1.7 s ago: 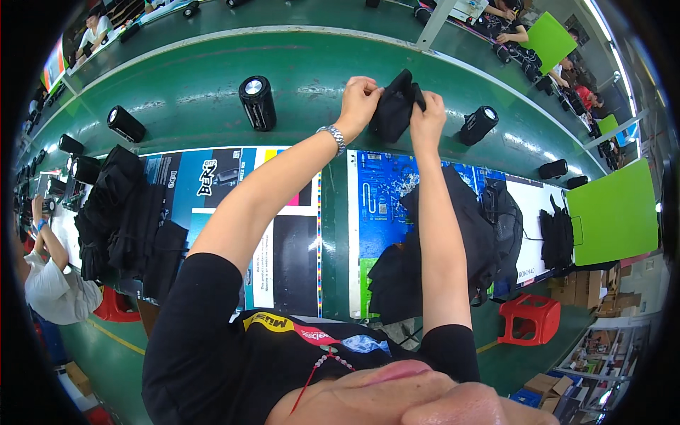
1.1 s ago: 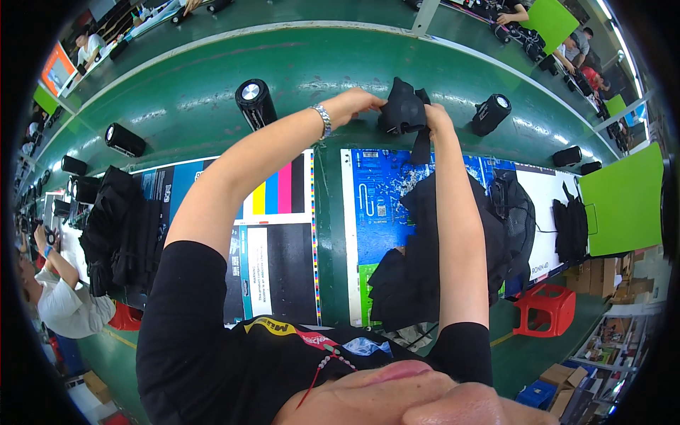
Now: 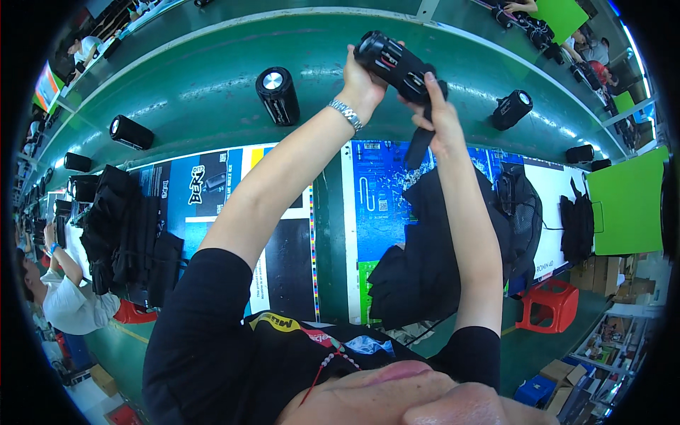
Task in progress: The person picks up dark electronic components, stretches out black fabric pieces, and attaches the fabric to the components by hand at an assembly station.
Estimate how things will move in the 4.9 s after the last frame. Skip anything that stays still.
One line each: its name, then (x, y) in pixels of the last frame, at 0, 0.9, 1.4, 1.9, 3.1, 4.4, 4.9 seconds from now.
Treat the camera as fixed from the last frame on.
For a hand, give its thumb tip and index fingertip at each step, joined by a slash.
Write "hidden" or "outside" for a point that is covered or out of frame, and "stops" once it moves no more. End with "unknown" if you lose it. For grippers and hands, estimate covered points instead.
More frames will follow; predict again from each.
black cylindrical speaker: (397, 67) (438, 102) (445, 102) (452, 108) (492, 126) stops
black fabric sleeve: (402, 70) (443, 78) (448, 79) (451, 100) (489, 128) stops
black fabric sleeve: (420, 143) (448, 145) (465, 141) (471, 84) (359, 115) (412, 105) (375, 78)
left hand: (348, 47)/(381, 42) (437, 70)/(428, 69) (421, 36)/(417, 39) (436, 58)/(454, 78) (358, 94)/(351, 87) (395, 84)/(400, 87) (361, 59)/(364, 61)
right hand: (431, 73)/(420, 80) (431, 87)/(448, 83) (452, 101)/(454, 96) (460, 80)/(454, 76) (410, 110)/(373, 106) (436, 92)/(432, 85) (400, 66)/(390, 73)

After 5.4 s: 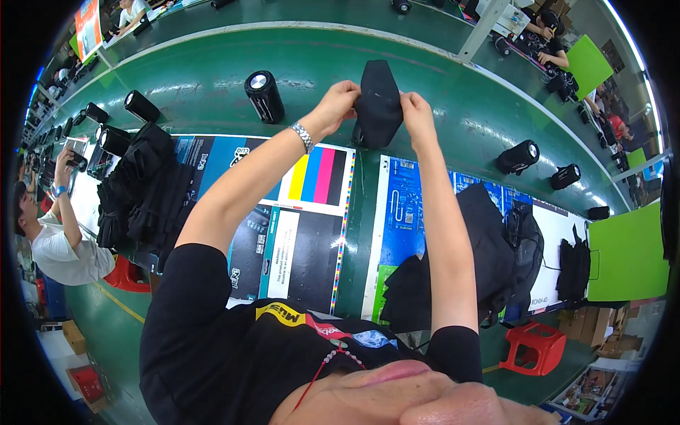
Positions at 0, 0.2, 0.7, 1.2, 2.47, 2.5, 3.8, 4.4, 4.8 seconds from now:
black cylindrical speaker: (367, 130) (367, 130) (380, 131) (370, 116) (440, 128) (439, 126) (467, 134) (471, 137) (480, 147)
black fabric sleeve: (378, 103) (384, 113) (389, 118) (374, 105) (436, 120) (435, 119) (469, 129) (467, 142) (479, 148)
left hand: (364, 89)/(368, 92) (368, 97)/(371, 101) (394, 87)/(398, 100) (370, 102)/(368, 100) (424, 80)/(427, 83) (432, 82)/(434, 82) (453, 105)/(468, 117) (456, 120)/(461, 128) (366, 172)/(367, 161)
right hand: (404, 92)/(396, 102) (402, 107)/(395, 116) (405, 116)/(404, 124) (395, 113)/(392, 121) (432, 125)/(458, 110) (430, 124)/(456, 110) (490, 120)/(473, 108) (462, 130)/(479, 130) (467, 144)/(478, 142)

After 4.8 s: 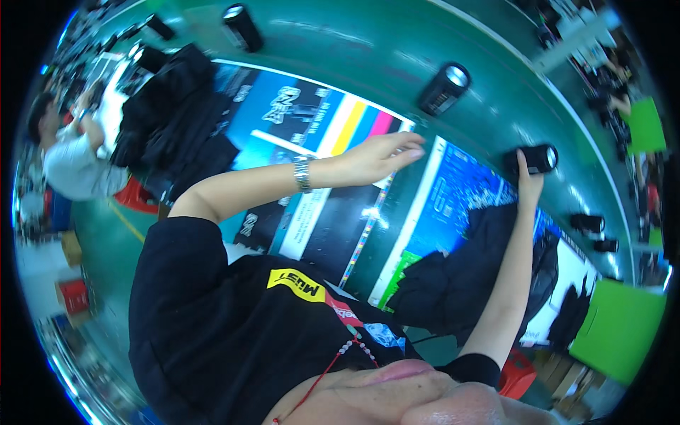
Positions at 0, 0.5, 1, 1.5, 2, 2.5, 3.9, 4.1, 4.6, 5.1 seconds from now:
black cylindrical speaker: (531, 160) (587, 226) stops
black cylindrical speaker: (444, 88) (444, 88) (444, 88) (444, 88) (444, 88) (444, 88) (444, 88) (475, 122) (484, 124) (485, 104)
black fabric sleeve: (529, 160) (545, 177) stops
black fabric sleeve: hidden hidden (288, 96) (338, 121) (404, 122) (455, 158) (464, 104) (471, 117) (465, 131) (474, 110)
black fabric sleeve: hidden hidden hidden (372, 184) (398, 198) (458, 214) (465, 156) (467, 163) (470, 171) (464, 159)
left hand: (418, 152)/(420, 139) (211, 121)/(205, 111) (256, 92)/(261, 88) (321, 105)/(329, 110) (392, 120)/(401, 120) (457, 119)/(462, 135) (466, 83)/(465, 95) (498, 93)/(490, 107) (464, 105)/(467, 104) (464, 59)/(490, 76)
right hand: (519, 153)/(529, 154) (496, 111)/(524, 108) (320, 120)/(335, 99) (396, 159)/(399, 137) (422, 139)/(423, 131) (483, 155)/(482, 146) (478, 104)/(477, 113) (487, 113)/(481, 118) (485, 127)/(486, 130) (498, 114)/(488, 118)

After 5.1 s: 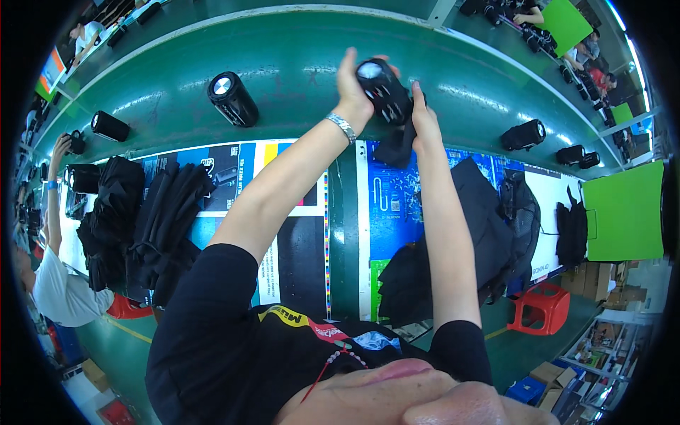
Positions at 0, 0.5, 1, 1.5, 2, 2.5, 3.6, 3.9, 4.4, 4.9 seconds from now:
black cylindrical speaker: (384, 90) (405, 100) (407, 99) (417, 100) (440, 101) (479, 132) stops
black cylindrical speaker: (233, 99) (233, 99) (233, 99) (233, 99) (233, 99) (233, 99) (233, 99) (233, 99) (233, 99) (284, 100)
black fabric sleeve: (386, 96) (396, 92) (406, 87) (424, 85) (438, 107) (476, 134) stops
black fabric sleeve: (395, 147) (409, 145) (423, 143) (467, 133) (433, 133) (485, 132) (308, 186) (317, 204) (363, 137) (355, 80)
black fabric sleeve: hidden hidden hidden hidden hidden hidden (329, 232) (350, 261) (383, 184) (373, 125)
left hand: (353, 53)/(385, 57) (384, 49)/(392, 55) (426, 71)/(416, 67) (400, 31)/(407, 42) (402, 63)/(421, 78) (399, 71)/(403, 77) (296, 176)/(311, 166) (315, 183)/(324, 174) (336, 126)/(340, 122) (329, 61)/(333, 64)
right hand: (409, 89)/(403, 96) (391, 99)/(418, 78) (409, 82)/(418, 89) (463, 85)/(460, 84) (431, 73)/(422, 73) (513, 100)/(496, 102) (357, 157)/(341, 168) (335, 196)/(325, 193) (390, 119)/(387, 118) (373, 64)/(367, 64)

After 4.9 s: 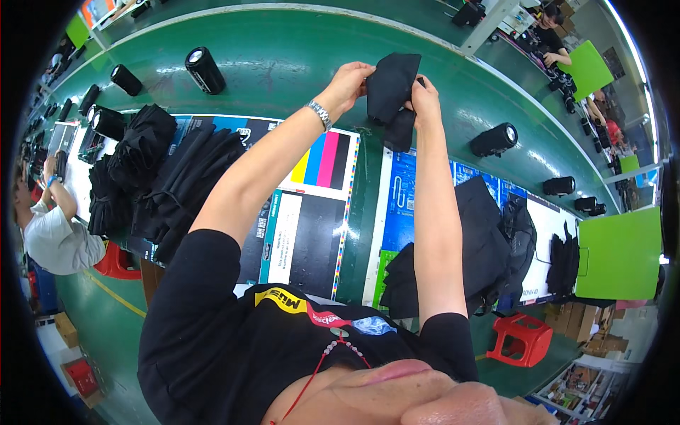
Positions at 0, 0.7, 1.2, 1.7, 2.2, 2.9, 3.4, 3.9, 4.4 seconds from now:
black cylindrical speaker: (383, 106) (383, 114) (402, 108) (415, 112) (397, 88) (402, 100) (413, 105) (427, 112) (437, 125)
black fabric sleeve: (391, 87) (395, 103) (397, 115) (413, 121) (395, 82) (402, 97) (411, 102) (426, 118) (439, 127)
black fabric sleeve: (399, 131) (395, 144) (407, 149) (417, 153) (389, 142) (403, 148) (409, 149) (420, 154) (434, 151)
left hand: (372, 65)/(375, 69) (396, 74)/(397, 86) (394, 93)/(385, 94) (422, 108)/(418, 82) (376, 76)/(371, 74) (410, 71)/(405, 65) (413, 75)/(399, 69) (430, 81)/(423, 76) (447, 98)/(439, 95)
right hand: (409, 76)/(404, 75) (409, 99)/(407, 102) (414, 115)/(415, 116) (423, 114)/(428, 115) (390, 94)/(404, 82) (391, 97)/(410, 91) (402, 100)/(413, 93) (409, 108)/(422, 100) (427, 100)/(425, 103)

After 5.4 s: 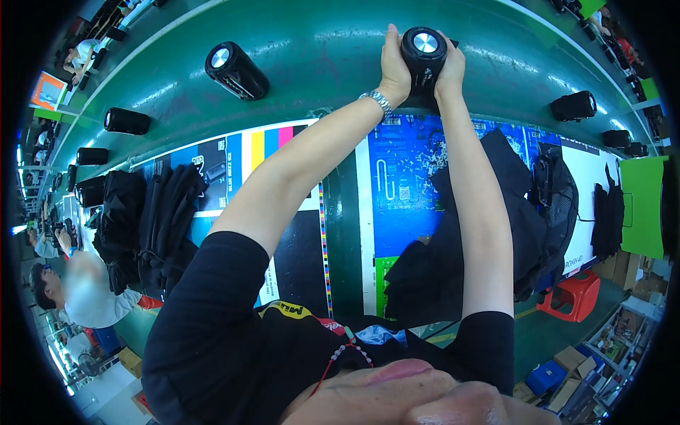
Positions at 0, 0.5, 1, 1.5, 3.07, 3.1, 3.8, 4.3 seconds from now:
black cylindrical speaker: (423, 61) (494, 82) stops
black cylindrical speaker: (236, 71) (236, 71) (236, 71) (236, 71) (338, 62) (342, 64) (344, 58) (299, 58)
black fabric sleeve: (423, 70) (491, 84) stops
black fabric sleeve: (433, 101) (485, 115) (278, 162) (251, 156) (344, 52) (346, 54) (348, 68) (309, 64)
left hand: (384, 22)/(419, 35) (373, 35)/(385, 45) (256, 159)/(267, 149) (221, 145)/(229, 140) (333, 27)/(347, 34) (335, 30)/(348, 37) (301, 15)/(347, 22) (252, 48)/(299, 30)
right hand: (441, 27)/(430, 28) (533, 67)/(493, 48) (314, 127)/(270, 138) (268, 158)/(265, 146) (364, 47)/(360, 55) (366, 48)/(360, 57) (378, 52)/(366, 64) (358, 65)/(331, 63)

